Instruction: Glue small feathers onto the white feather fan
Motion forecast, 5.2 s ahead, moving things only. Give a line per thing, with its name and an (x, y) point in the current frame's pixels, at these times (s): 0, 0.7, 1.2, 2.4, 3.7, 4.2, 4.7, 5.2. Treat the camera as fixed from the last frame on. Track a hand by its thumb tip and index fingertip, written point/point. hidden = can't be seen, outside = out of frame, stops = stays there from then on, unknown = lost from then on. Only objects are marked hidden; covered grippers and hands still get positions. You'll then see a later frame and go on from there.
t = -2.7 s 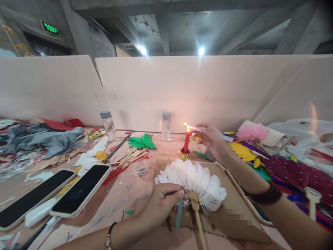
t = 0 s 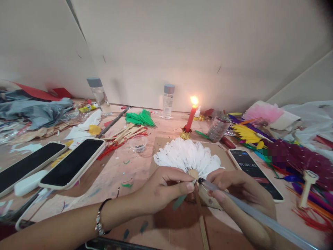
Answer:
translucent hot glue stick: hidden (254, 214) (253, 220) (220, 224) (220, 224) (221, 223) stops
slim teal craft tool: (180, 201) (186, 186) (190, 179) hidden hidden hidden hidden hidden
left hand: (201, 185)/(195, 204) (200, 185)/(184, 205) (192, 181)/(186, 196) (172, 138)/(171, 144) stops

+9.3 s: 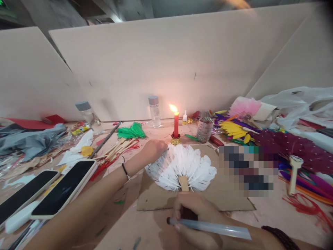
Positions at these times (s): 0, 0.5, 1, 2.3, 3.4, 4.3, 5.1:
left hand: (164, 148)/(162, 153) (164, 148)/(162, 153) (164, 148)/(161, 154) (165, 149)/(162, 155) (164, 149)/(162, 154) (144, 138)/(142, 139) (125, 161)/(126, 165)

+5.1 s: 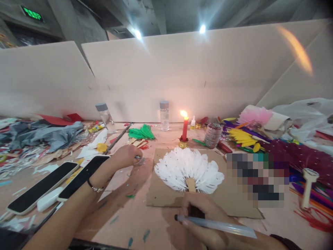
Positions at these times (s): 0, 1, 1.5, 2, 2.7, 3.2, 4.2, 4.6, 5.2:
translucent hot glue stick: (216, 225) (217, 223) (222, 193) (221, 190) (215, 194) (219, 202) (216, 201) (215, 202) (230, 168)
slim teal craft tool: hidden hidden (164, 170) (171, 181) (181, 197) (179, 196) (183, 204) (183, 203) (177, 190)
right hand: (184, 223)/(189, 223) (182, 218)/(189, 219) (197, 172)/(189, 173) (190, 179)/(198, 179) (192, 192)/(200, 185) (193, 190)/(203, 186) (194, 195)/(200, 187) (190, 196)/(200, 188) (209, 160)/(218, 155)

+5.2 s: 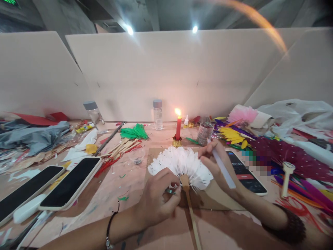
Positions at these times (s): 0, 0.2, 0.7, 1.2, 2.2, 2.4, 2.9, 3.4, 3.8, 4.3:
translucent hot glue stick: (222, 165) (230, 131) (223, 118) (217, 177) (217, 183) (217, 185) (216, 186) stops
slim teal craft tool: (171, 190) (172, 187) (171, 186) (166, 184) hidden hidden hidden hidden hidden hidden
left hand: (177, 187)/(178, 192) (177, 187)/(179, 191) (176, 185)/(177, 189) (177, 178)/(178, 182) (178, 182)/(183, 183) (179, 182)/(180, 186) (179, 185)/(184, 187) (179, 186)/(187, 184) (178, 187)/(182, 185) (179, 187)/(180, 187)
right hand: (202, 158)/(210, 153) (212, 128)/(221, 123) (210, 112)/(212, 112) (187, 171)/(196, 167) (188, 177)/(198, 176) (187, 178)/(198, 176) (186, 181)/(198, 181) stops

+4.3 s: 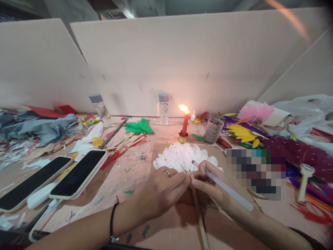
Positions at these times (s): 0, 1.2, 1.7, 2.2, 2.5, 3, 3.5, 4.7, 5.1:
translucent hot glue stick: (223, 185) (227, 185) (225, 140) (223, 103) (212, 106) (206, 108) (205, 108) (270, 146) (252, 207)
slim teal craft tool: hidden hidden (169, 175) (173, 183) (173, 182) (174, 182) (174, 182) (183, 192) (186, 202)
left hand: (186, 183)/(187, 184) (187, 179)/(191, 185) (185, 171)/(184, 184) (183, 168)/(185, 179) (182, 167)/(184, 178) (183, 167)/(183, 176) (182, 168)/(183, 176) (188, 174)/(192, 182) (196, 185)/(196, 196)

